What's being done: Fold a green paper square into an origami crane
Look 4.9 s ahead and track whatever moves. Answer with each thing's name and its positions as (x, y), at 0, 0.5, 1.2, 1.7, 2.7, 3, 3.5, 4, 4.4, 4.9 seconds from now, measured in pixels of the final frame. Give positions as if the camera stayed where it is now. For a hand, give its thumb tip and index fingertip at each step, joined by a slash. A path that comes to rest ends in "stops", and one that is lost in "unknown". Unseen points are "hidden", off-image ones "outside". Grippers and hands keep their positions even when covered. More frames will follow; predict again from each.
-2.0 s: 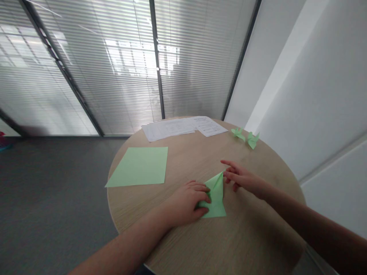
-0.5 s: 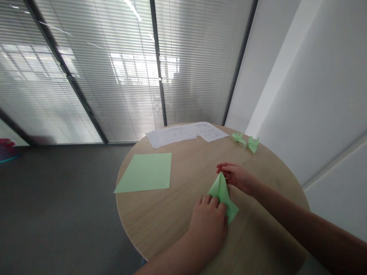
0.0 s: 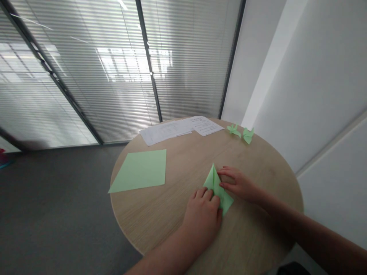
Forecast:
partly folded green origami paper: (216, 192) (216, 193) (216, 196) (220, 213) (215, 210) (214, 211) (213, 211) (215, 212) (218, 211) (218, 211)
left hand: (220, 210)/(219, 208) (219, 211)/(218, 200) (218, 210)/(219, 197) (216, 224)/(217, 225) (205, 217)/(208, 211) (200, 226)/(205, 213) (192, 222)/(197, 211) (192, 203)/(196, 196) (200, 201)/(203, 193) (196, 195)/(202, 194)
right hand: (221, 185)/(216, 175) (219, 186)/(215, 176) (220, 190)/(219, 194) (223, 209)/(215, 202) (220, 209)/(207, 199) (216, 218)/(204, 199) (217, 216)/(205, 200) (218, 217)/(205, 199) (221, 218)/(210, 197) (221, 218)/(211, 198)

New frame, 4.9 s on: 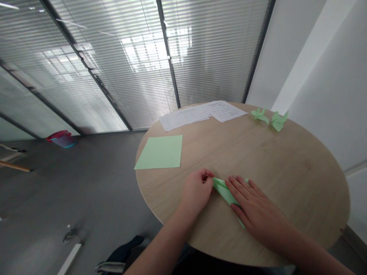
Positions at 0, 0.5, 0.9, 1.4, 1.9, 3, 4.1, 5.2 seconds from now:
partly folded green origami paper: (231, 196) (231, 196) (232, 197) (231, 195) (232, 195) (232, 196) (232, 196) (240, 198)
left hand: (209, 179)/(214, 179) (232, 218)/(227, 192) (217, 201)/(216, 185) (214, 182)/(217, 176) (211, 181)/(217, 178) (230, 215)/(222, 189) (209, 183)/(213, 180) (217, 181)/(223, 179)
right hand: (233, 204)/(223, 183) (235, 202)/(224, 187) (235, 203)/(223, 187) (236, 203)/(225, 182) (235, 203)/(225, 181) (236, 203)/(224, 187) (235, 203)/(224, 187) (242, 208)/(235, 184)

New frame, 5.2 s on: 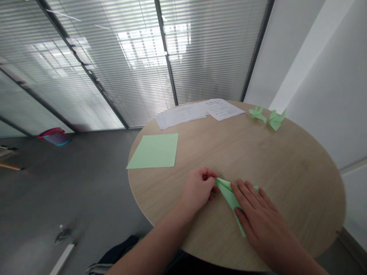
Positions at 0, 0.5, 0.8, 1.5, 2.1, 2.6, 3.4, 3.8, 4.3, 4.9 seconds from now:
partly folded green origami paper: (235, 199) (234, 200) (234, 199) (234, 199) (228, 210) (224, 208) (226, 208) stops
left hand: (212, 181)/(218, 179) (221, 205)/(228, 192) (229, 213)/(226, 190) (215, 205)/(212, 190) (222, 209)/(224, 196) (222, 216)/(229, 202) (228, 222)/(228, 208) stops
right hand: (237, 209)/(230, 185) (237, 210)/(228, 190) (238, 210)/(228, 190) (237, 208)/(228, 190) (238, 205)/(230, 207) (236, 202)/(225, 198) (227, 179)/(222, 176) (230, 180)/(218, 176) (228, 176)/(220, 172) (232, 176)/(223, 170)

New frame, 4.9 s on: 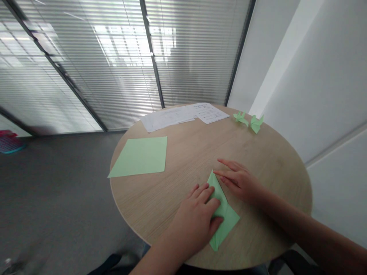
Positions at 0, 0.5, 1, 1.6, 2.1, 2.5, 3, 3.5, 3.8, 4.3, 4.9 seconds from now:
partly folded green origami paper: (220, 210) (218, 209) (218, 208) (209, 201) (202, 195) (192, 198) (196, 194) (213, 204) stops
left hand: (221, 222)/(221, 208) (221, 236)/(222, 203) (220, 233)/(221, 204) (206, 212)/(206, 194) (202, 195)/(200, 195) (208, 210)/(207, 204) (210, 206)/(210, 206) (197, 210)/(204, 201) (201, 211)/(205, 201) (213, 216)/(204, 202) (209, 216)/(203, 202)
right hand: (222, 177)/(213, 172) (220, 189)/(213, 173) (232, 193)/(223, 186) (224, 206)/(219, 196) (212, 195)/(212, 185) (213, 206)/(209, 194) (212, 200)/(206, 196) (218, 187)/(214, 185) (217, 195)/(213, 196) (224, 210)/(212, 196) (231, 230)/(212, 193)

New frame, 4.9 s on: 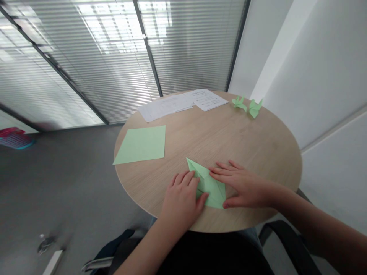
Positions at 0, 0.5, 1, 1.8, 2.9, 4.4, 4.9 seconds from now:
left hand: (204, 195)/(200, 184) (205, 201)/(208, 180) (198, 188)/(198, 180) (199, 186)/(190, 166) (202, 190)/(189, 160) (193, 200)/(197, 196) (198, 188)/(201, 174)
right hand: (223, 206)/(208, 176) (219, 199)/(207, 177) (213, 186)/(202, 179) (200, 179)/(198, 171) (201, 182)/(190, 163) (200, 182)/(188, 161) (215, 186)/(207, 177)

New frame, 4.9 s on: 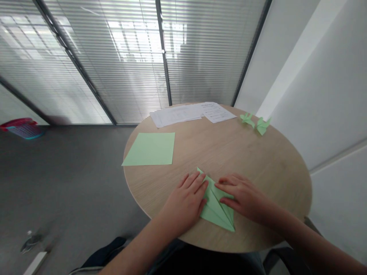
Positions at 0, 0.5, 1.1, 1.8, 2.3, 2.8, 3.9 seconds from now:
partly folded green origami paper: (217, 202) (216, 203) (218, 202) (218, 202) (217, 200) (218, 199) (214, 143)
left hand: (205, 199)/(209, 185) (211, 205)/(211, 179) (223, 216)/(211, 177) (217, 193)/(211, 178) (214, 200)/(215, 194) (216, 202)/(214, 202) (209, 145)/(212, 146)
right hand: (223, 199)/(214, 189) (230, 205)/(220, 197) (244, 235)/(227, 226) (243, 247)/(229, 238) (236, 196)/(229, 191) (227, 185)/(220, 186) (231, 138)/(235, 131)

